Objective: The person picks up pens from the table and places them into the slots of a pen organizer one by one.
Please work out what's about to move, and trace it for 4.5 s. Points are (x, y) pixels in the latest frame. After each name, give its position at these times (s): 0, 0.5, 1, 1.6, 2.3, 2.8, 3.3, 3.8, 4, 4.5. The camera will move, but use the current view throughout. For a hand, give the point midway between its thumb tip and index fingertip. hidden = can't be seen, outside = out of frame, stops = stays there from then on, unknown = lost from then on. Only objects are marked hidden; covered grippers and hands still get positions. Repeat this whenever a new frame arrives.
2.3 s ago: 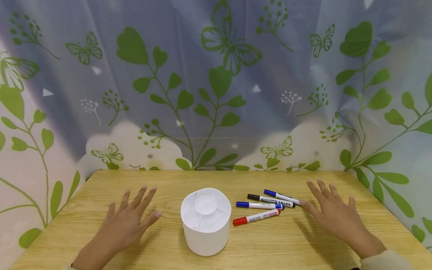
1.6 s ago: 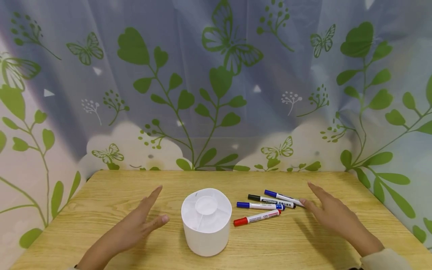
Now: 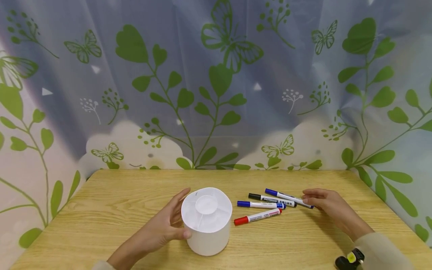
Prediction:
blue-capped marker: (289, 198) (289, 198) (288, 198) (290, 196) (295, 188) (293, 182) (285, 183) (276, 186) (273, 186) (261, 185)
right hand: (298, 191) (295, 196) (296, 199) (298, 194) (298, 182) (298, 176) (293, 174) (284, 169) (281, 168) (270, 165)

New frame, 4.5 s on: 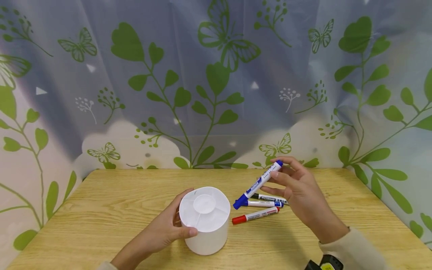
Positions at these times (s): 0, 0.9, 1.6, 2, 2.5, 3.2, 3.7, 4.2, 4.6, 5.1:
blue-capped marker: (259, 184) (235, 192) (227, 205) (227, 206) (226, 206) (224, 197) stops
right hand: (268, 164) (238, 178) (224, 201) (223, 203) (222, 205) (230, 198) (250, 190) (267, 187) (275, 188) (281, 189)

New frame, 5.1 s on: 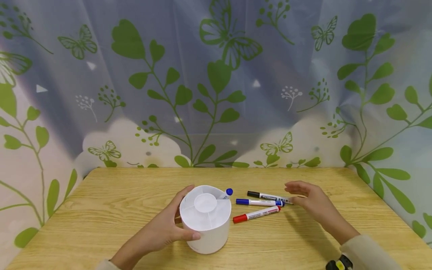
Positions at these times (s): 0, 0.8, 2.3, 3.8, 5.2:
black-capped marker: (271, 197) (270, 197) (271, 192) (278, 183) (255, 183)
right hand: (283, 188) (283, 193) (281, 192) (285, 170) (265, 167)

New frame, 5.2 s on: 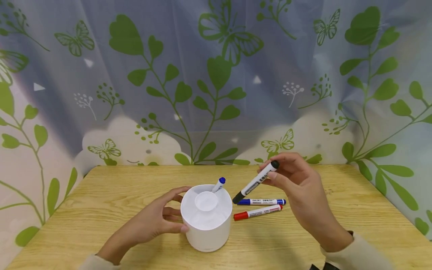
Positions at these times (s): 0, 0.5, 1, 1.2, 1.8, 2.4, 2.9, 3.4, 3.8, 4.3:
black-capped marker: (256, 181) (235, 189) (227, 195) (226, 197) (229, 202) (231, 202) (225, 195) stops
right hand: (266, 165) (245, 177) (231, 189) (229, 193) (231, 200) (231, 200) (252, 189) (267, 193) (268, 198) (271, 203)

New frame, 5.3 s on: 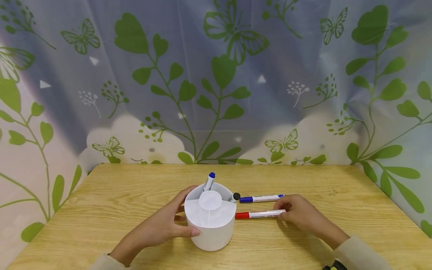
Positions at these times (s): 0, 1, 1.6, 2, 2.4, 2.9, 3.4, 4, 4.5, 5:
red-capped marker: (261, 214) (264, 199) (264, 195) (264, 194) (261, 192) (254, 188) (241, 197) (231, 209) (228, 215) (226, 217)
right hand: (273, 211) (271, 187) (270, 181) (271, 175) (270, 173) (263, 173) (243, 185) (227, 202) (223, 211) (220, 214)

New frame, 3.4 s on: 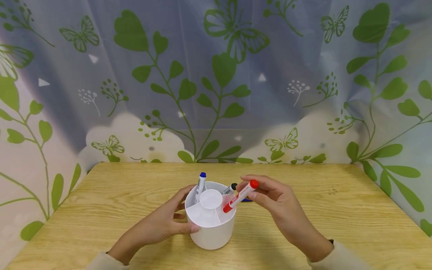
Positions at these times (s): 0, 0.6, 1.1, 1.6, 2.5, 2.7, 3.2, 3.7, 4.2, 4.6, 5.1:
red-capped marker: (241, 196) (231, 208) (228, 214) (225, 216) (230, 209) stops
blue-capped marker: (246, 200) (246, 200) (246, 200) (246, 200) (246, 200) (246, 200) (246, 200) (246, 200) (263, 199) stops
right hand: (243, 183) (227, 201) (223, 210) (221, 213) (254, 188) (261, 184) (269, 187) (271, 191) (276, 195) (276, 200) (275, 196)

